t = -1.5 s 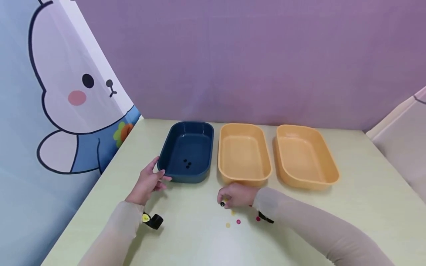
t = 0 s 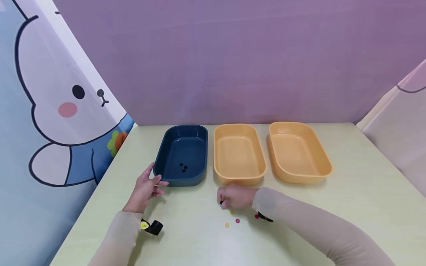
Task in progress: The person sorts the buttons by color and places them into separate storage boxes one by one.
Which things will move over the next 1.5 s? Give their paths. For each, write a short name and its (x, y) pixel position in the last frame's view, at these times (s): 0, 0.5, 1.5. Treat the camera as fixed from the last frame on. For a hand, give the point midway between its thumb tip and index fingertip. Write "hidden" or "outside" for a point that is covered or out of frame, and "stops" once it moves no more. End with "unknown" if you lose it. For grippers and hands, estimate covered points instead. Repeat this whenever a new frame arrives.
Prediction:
right hand: (219, 206) (216, 196) unknown

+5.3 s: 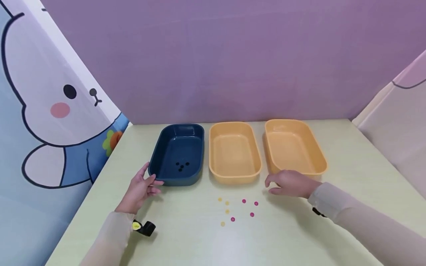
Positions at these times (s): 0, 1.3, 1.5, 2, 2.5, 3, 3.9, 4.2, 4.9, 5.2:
right hand: (268, 191) (254, 205) stops

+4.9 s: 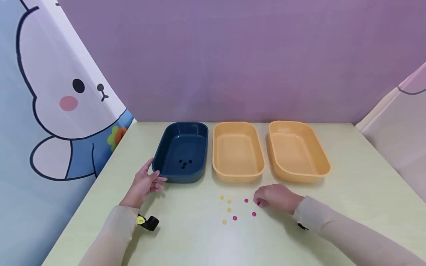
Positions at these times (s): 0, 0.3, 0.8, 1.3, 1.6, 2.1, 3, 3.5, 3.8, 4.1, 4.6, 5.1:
pink button: (259, 203) (259, 203) (260, 201) (258, 186) (253, 169) (241, 151) (228, 141) (225, 147) (225, 151) stops

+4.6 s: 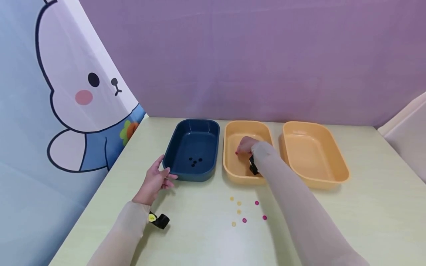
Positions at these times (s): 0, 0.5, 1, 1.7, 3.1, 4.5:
pink button: (265, 217) (265, 217) (265, 217) (265, 217) (265, 217) (265, 199)
right hand: (237, 154) (236, 148) (246, 171) (267, 211) (265, 220) (268, 199)

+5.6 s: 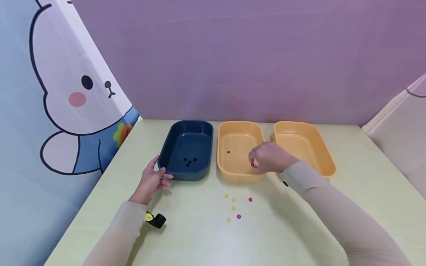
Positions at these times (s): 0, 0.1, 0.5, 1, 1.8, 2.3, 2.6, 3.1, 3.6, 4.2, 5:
pink button: (253, 165) (252, 162) (249, 154) (242, 150) (232, 142) (232, 145) (233, 149) stops
right hand: (253, 166) (252, 164) (249, 156) (244, 153) (235, 143) (235, 146) (235, 148) (236, 150) (235, 151) (242, 179) (252, 202)

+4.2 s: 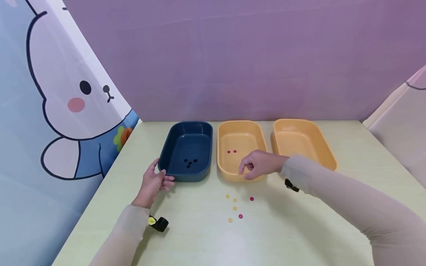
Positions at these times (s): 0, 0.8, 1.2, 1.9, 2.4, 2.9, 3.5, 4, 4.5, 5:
pink button: (252, 199) (252, 199) (252, 199) (252, 199) (251, 198) (252, 198) (253, 198) (255, 195) (254, 188) (253, 182)
right hand: (242, 178) (253, 201) (251, 198) (249, 200) (250, 201) (250, 202) (251, 201) (253, 198) (253, 190) (252, 184)

